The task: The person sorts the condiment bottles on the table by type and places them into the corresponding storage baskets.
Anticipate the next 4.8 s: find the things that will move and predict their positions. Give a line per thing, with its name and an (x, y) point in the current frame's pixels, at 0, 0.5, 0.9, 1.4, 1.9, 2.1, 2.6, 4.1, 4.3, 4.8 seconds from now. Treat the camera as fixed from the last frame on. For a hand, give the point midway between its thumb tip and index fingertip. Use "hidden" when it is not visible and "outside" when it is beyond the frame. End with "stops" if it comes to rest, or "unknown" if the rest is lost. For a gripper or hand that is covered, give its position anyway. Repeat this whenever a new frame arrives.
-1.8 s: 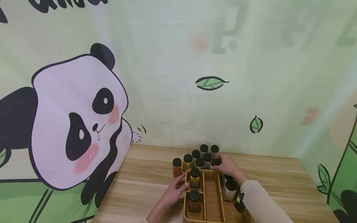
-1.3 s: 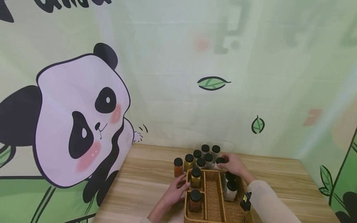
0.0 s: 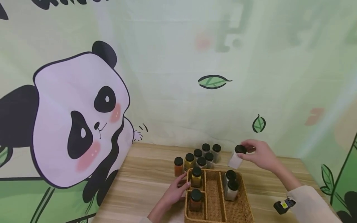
white spice jar with black lid: (238, 157) (239, 181) (238, 194) (235, 200) stops
grey spice jar with black lid: (216, 153) (216, 153) (216, 153) (216, 153) (216, 153) (216, 153) (216, 153) (216, 154) (218, 156) (221, 160)
right hand: (232, 148) (230, 172) (231, 184) (228, 189) (227, 190) (228, 190) (227, 166) (212, 146) (214, 149) (216, 153)

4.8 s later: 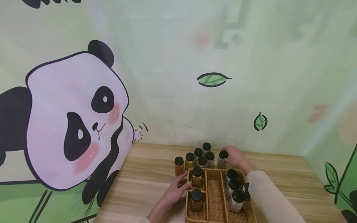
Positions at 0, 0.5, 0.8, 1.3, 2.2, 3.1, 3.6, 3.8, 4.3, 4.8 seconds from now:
grey spice jar with black lid: (223, 159) (225, 155) (229, 154) (221, 164) (213, 178) stops
right hand: (217, 152) (220, 148) (225, 146) (216, 154) (208, 169) (208, 168) (213, 162) (223, 157) (236, 163) (237, 172)

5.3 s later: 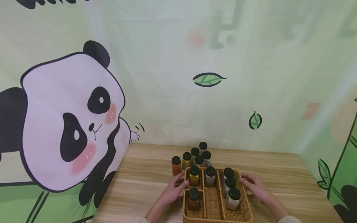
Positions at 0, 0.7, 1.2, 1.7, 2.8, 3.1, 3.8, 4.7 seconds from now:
left hand: (184, 171) (184, 171) (183, 172) (176, 164) (176, 157) (176, 161) stops

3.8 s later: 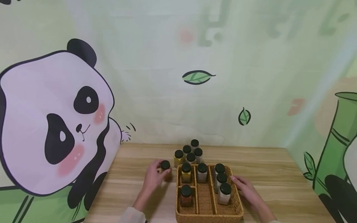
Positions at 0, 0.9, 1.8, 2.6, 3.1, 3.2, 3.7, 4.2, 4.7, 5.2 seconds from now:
orange spice jar with black lid: (166, 169) (166, 169) (187, 196) (187, 206) stops
left hand: (167, 161) (168, 161) (187, 186) (189, 198) (189, 198) (189, 199) (189, 200) (187, 200) (187, 199) (185, 189)

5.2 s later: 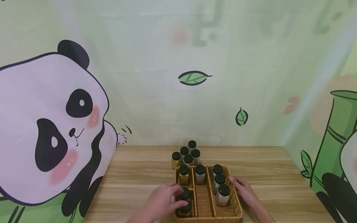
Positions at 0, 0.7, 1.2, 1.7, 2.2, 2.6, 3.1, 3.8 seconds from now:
yellow spice jar with black lid: (176, 160) (176, 160) (176, 160) (176, 160) (173, 159) (171, 154) (177, 157) (184, 173)
left hand: (183, 192) (175, 154) (175, 152) (177, 151) (173, 152) (172, 145) (178, 148) (185, 162)

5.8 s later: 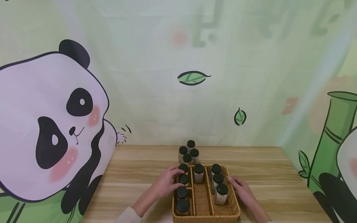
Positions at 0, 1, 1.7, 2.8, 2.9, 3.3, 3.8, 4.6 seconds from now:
grey spice jar with black lid: (187, 160) (187, 160) (187, 160) (186, 160) (186, 160) (183, 159) (184, 152) (194, 163)
left hand: (182, 173) (183, 153) (186, 153) (185, 154) (185, 154) (182, 150) (183, 142) (194, 151)

